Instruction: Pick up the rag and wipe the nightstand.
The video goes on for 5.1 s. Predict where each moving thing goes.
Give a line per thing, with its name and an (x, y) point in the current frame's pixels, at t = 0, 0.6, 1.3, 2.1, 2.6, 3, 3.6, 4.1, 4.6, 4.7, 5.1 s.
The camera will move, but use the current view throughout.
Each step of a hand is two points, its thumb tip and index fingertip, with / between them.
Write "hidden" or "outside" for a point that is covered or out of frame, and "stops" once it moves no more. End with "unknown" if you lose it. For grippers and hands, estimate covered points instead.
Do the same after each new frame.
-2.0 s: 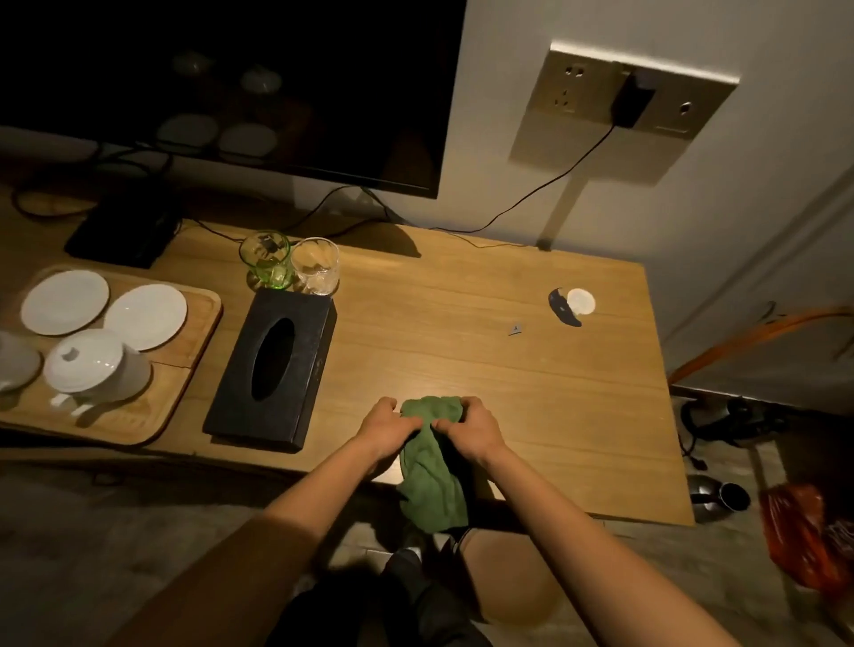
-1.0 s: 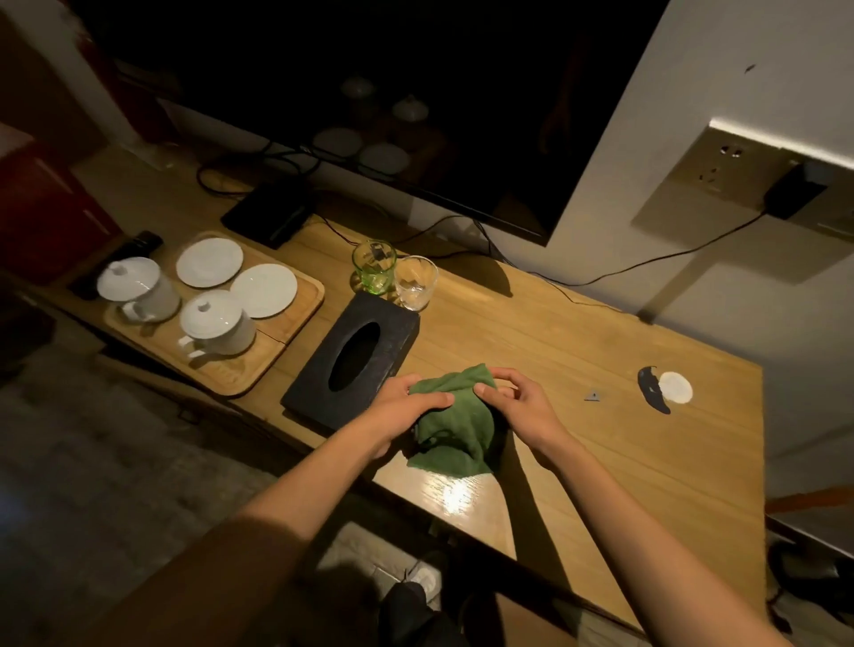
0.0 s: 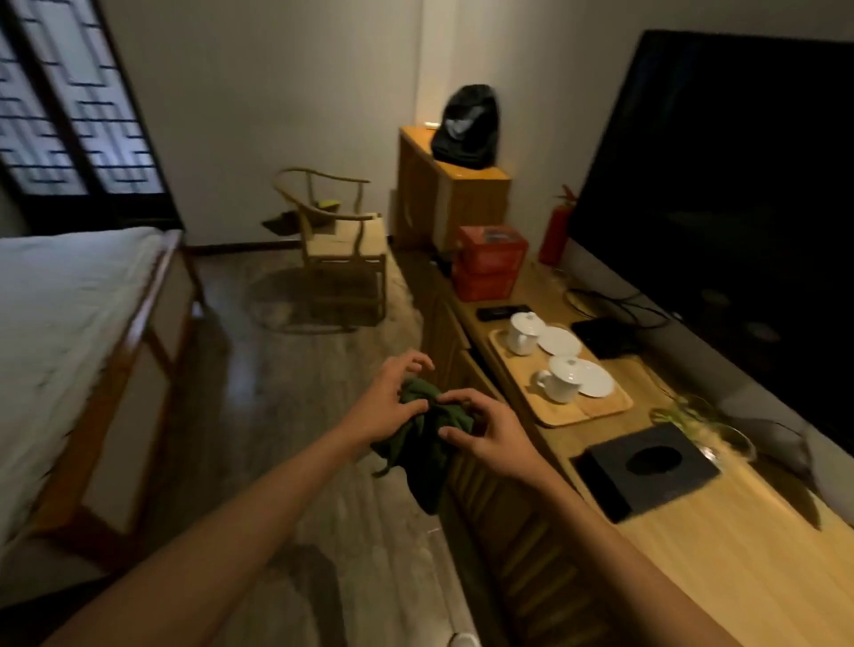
green rag: (424, 440) (173, 442) outside outside hidden hidden hidden hidden hidden hidden hidden
left hand: (427, 407)/(432, 376) (151, 413)/(161, 400) outside unknown
right hand: (442, 429)/(439, 398) (188, 401)/(190, 398) outside outside unknown

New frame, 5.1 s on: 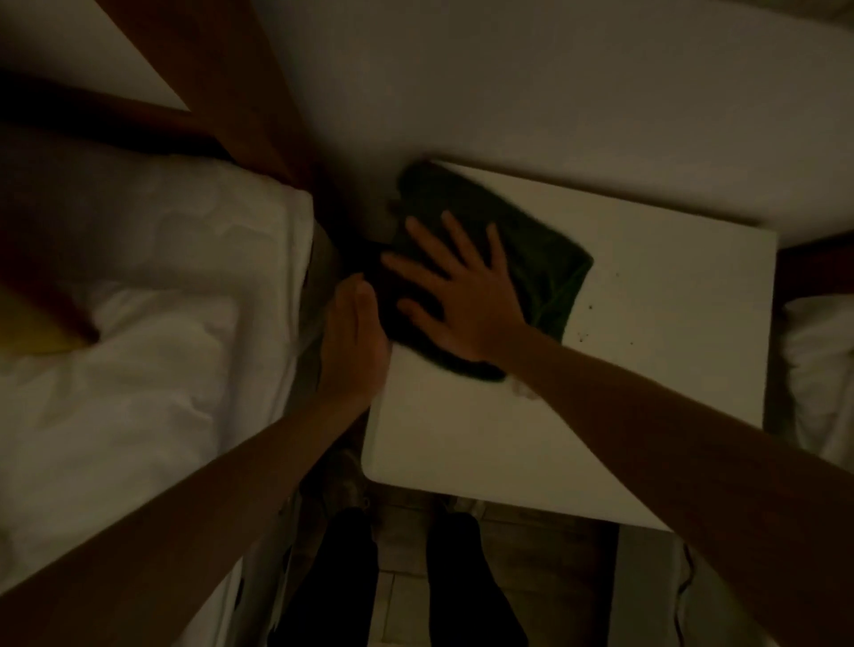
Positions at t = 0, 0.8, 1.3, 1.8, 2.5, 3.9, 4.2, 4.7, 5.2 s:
green rag: (487, 267) (540, 361) (595, 257) (639, 367) (660, 277) (530, 432) (480, 445) (421, 526) (609, 609)
left hand: (360, 289)/(361, 271) (460, 306)/(429, 256) (485, 331)/(475, 275) (500, 338)/(508, 289) (504, 338)/(495, 279) (499, 337)/(495, 284) (444, 429)/(446, 372) (430, 515)/(401, 479) outside
right hand: (404, 301)/(392, 254) (470, 404)/(452, 363) (549, 276)/(550, 218) (597, 341)/(643, 316) (622, 274)/(634, 235) (483, 440)/(522, 413) (410, 495)/(425, 457) (429, 606)/(408, 558) outside/(594, 517)

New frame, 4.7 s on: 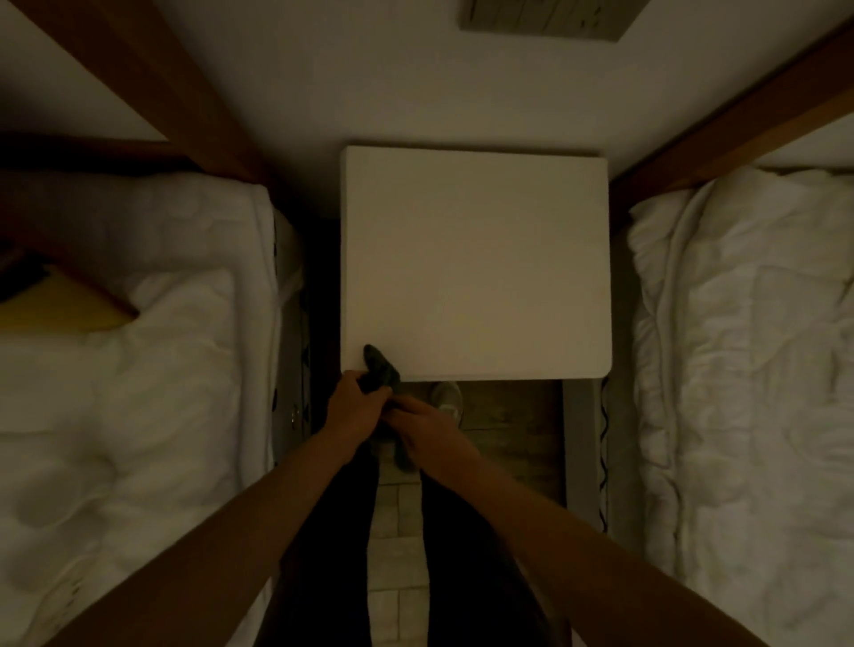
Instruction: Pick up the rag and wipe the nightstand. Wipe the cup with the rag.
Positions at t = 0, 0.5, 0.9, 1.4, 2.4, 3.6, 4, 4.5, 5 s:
green rag: (384, 394) (452, 362) (431, 333) (507, 240) (473, 189) (50, 304) outside (73, 427) (34, 485)
left hand: (389, 386)/(369, 374) (434, 386)/(433, 389) (393, 284)/(392, 285) (272, 215)/(386, 292) (309, 179)/(290, 156) outside outside (39, 428)/(77, 379) (13, 497)/(26, 438)
right hand: (394, 432)/(378, 412) (426, 419)/(439, 322) (471, 361)/(456, 351) (585, 167)/(472, 90) (622, 161)/(605, 128) (17, 250)/(14, 184) outside (2, 409)/(22, 387) outside/(51, 429)

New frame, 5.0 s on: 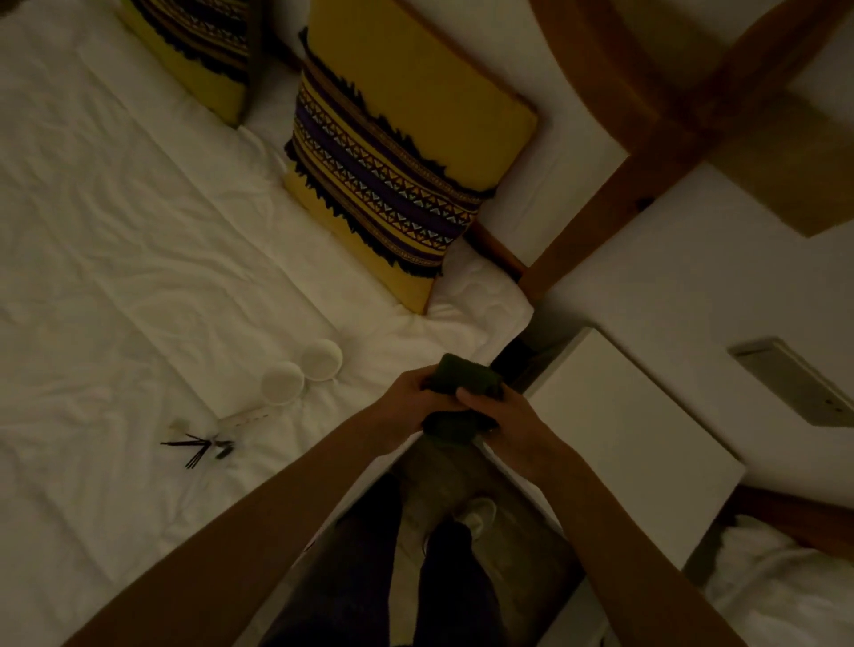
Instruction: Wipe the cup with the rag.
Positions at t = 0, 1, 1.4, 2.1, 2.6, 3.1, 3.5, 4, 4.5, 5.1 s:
green rag: (462, 396) (436, 393) (474, 345) outside outside hidden hidden hidden hidden hidden
white cup: (320, 360) (322, 355) (394, 311) outside hidden hidden hidden hidden hidden hidden
left hand: (468, 399)/(475, 379) (348, 377)/(319, 346) (418, 321)/(394, 291) outside unknown
right hand: (458, 390)/(458, 373) (427, 383)/(442, 385) (466, 338)/(488, 322) outside unknown

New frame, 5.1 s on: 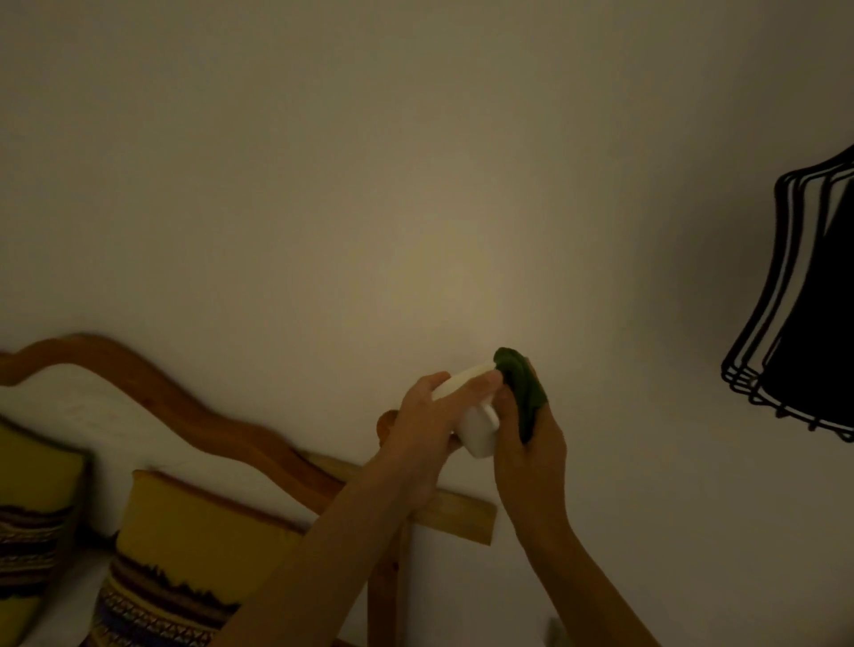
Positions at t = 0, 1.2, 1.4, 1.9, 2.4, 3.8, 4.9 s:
green rag: (520, 390) (528, 435) (532, 434) (508, 439) (506, 445) (461, 474) (429, 499)
white cup: (471, 407) (477, 414) (474, 415) (443, 424) (431, 436) (391, 448) (375, 459)
left hand: (497, 380)/(468, 382) (491, 422)/(458, 380) (483, 420)/(457, 382) (462, 443)/(429, 390) (456, 455)/(423, 403) (419, 421)/(365, 402) (404, 443)/(376, 401)
right hand: (505, 393)/(511, 363) (516, 429)/(499, 422) (523, 427)/(515, 412) (493, 441)/(492, 418) (494, 446)/(495, 428) (444, 473)/(464, 440) (422, 483)/(416, 467)

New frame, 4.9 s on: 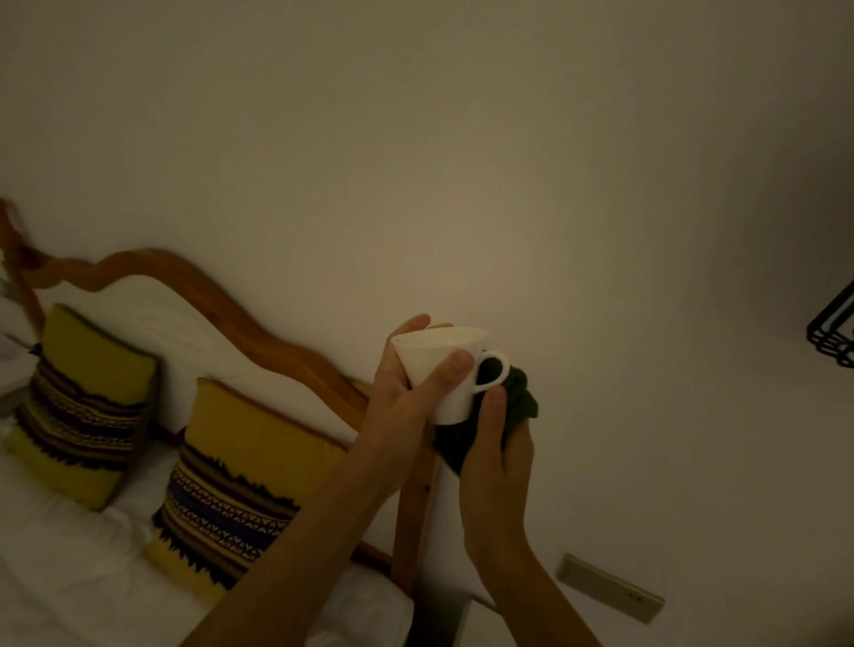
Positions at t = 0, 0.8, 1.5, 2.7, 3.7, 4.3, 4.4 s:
green rag: (488, 416) (338, 575) outside (266, 630) (239, 317) (319, 265) (328, 244)
white cup: (443, 372) (207, 594) outside outside hidden hidden hidden
white cup: hidden hidden outside outside (140, 331) (216, 308) (225, 315)
left hand: (471, 362)/(439, 325) (226, 628)/(204, 557) outside outside/(147, 646) (165, 321)/(187, 269) (180, 264)/(243, 231) (188, 274)/(249, 223)
right hand: (486, 399)/(476, 388) (344, 546)/(331, 547) outside (272, 591)/(261, 592) (227, 303)/(248, 247) (312, 248)/(315, 216) (337, 250)/(328, 227)

